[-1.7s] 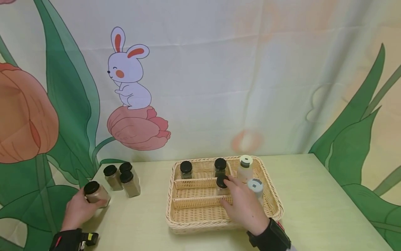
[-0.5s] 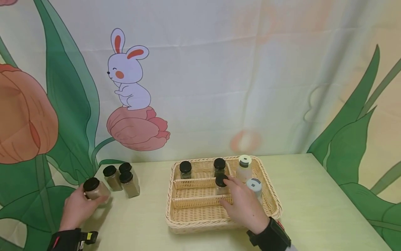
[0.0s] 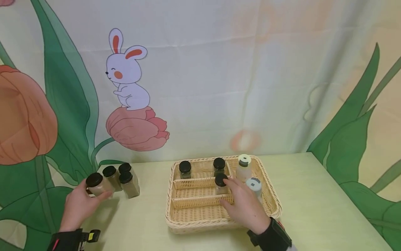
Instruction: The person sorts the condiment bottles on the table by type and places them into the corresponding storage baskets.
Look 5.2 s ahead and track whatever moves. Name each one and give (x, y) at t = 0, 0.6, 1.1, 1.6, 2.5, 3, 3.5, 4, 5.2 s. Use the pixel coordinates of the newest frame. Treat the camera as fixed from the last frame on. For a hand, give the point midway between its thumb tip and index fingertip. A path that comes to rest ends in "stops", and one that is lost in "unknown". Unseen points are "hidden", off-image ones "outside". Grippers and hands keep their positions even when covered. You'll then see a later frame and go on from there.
black-lidded jar of pale pink seasoning: (99, 186) (102, 184) (109, 183) (121, 183) (153, 185) (184, 189) (200, 197) (204, 200) (205, 201)
left hand: (107, 185) (111, 184) (118, 183) (129, 183) (161, 183) (191, 190) (206, 197) (209, 200) (209, 201)
right hand: (220, 187) (221, 186) (220, 186) (221, 187) (218, 185) (211, 187) (206, 190) (203, 194) (202, 195)

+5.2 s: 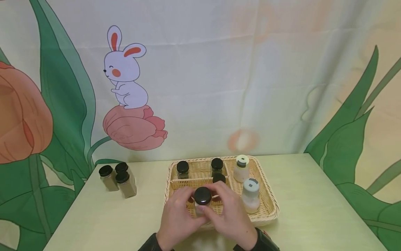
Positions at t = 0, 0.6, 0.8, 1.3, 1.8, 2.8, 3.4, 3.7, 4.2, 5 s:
black-lidded jar of pale pink seasoning: (202, 202) (204, 199) (204, 197) (202, 192) (198, 187) (194, 185) (195, 183) (195, 181) (191, 184) (188, 187)
left hand: (207, 202) (205, 199) (204, 197) (195, 191) (171, 174) (143, 166) (137, 168) (137, 168) (134, 169) (126, 174)
right hand: (200, 195) (201, 193) (201, 190) (199, 184) (195, 179) (192, 178) (192, 175) (193, 173) (189, 178) (186, 184)

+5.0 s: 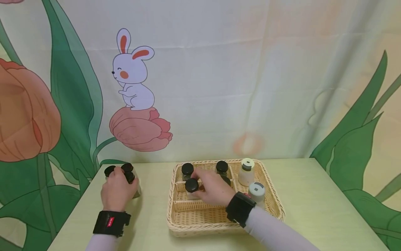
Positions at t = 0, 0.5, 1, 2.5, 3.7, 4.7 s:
black-lidded jar of brown spice: (132, 183) (133, 183) (132, 184) (132, 180) (148, 172) (184, 185)
left hand: (131, 174) (131, 179) (134, 182) (133, 181) (149, 172) (183, 184)
right hand: (191, 186) (189, 186) (184, 188) (189, 187) (213, 187) (215, 188)

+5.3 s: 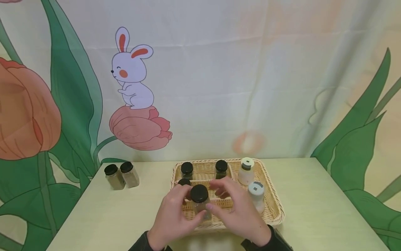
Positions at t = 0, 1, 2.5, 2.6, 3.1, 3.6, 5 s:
black-lidded jar of brown spice: (201, 202) (209, 209) (218, 202) (219, 201) (223, 199) (224, 200) (223, 207)
left hand: (203, 199) (210, 206) (206, 199) (204, 197) (187, 181) (172, 172) (145, 166)
right hand: (207, 191) (203, 199) (213, 192) (214, 191) (218, 189) (219, 191) (218, 201)

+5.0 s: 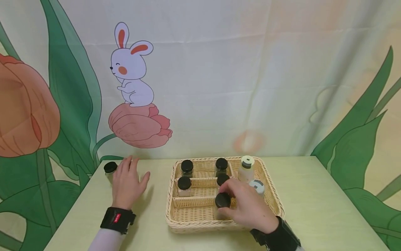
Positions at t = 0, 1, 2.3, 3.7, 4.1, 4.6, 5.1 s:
left hand: (144, 164) (142, 166) (142, 166) (134, 166) (133, 168) (134, 173) (135, 174)

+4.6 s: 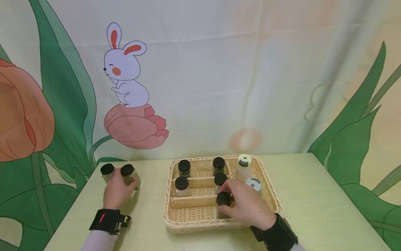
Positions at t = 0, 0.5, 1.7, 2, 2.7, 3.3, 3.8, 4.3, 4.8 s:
black-lidded jar of beige spice: (130, 176) (130, 177) (135, 171) (138, 171) (150, 170) (163, 175) (171, 180) (178, 185) (186, 191)
left hand: (131, 174) (132, 175) (138, 171) (142, 170) (155, 168) (168, 173) (176, 178) (182, 183) (191, 189)
right hand: (219, 198) (219, 197) (219, 191) (219, 190) (219, 190) (218, 190) (218, 189) (216, 189) (212, 189)

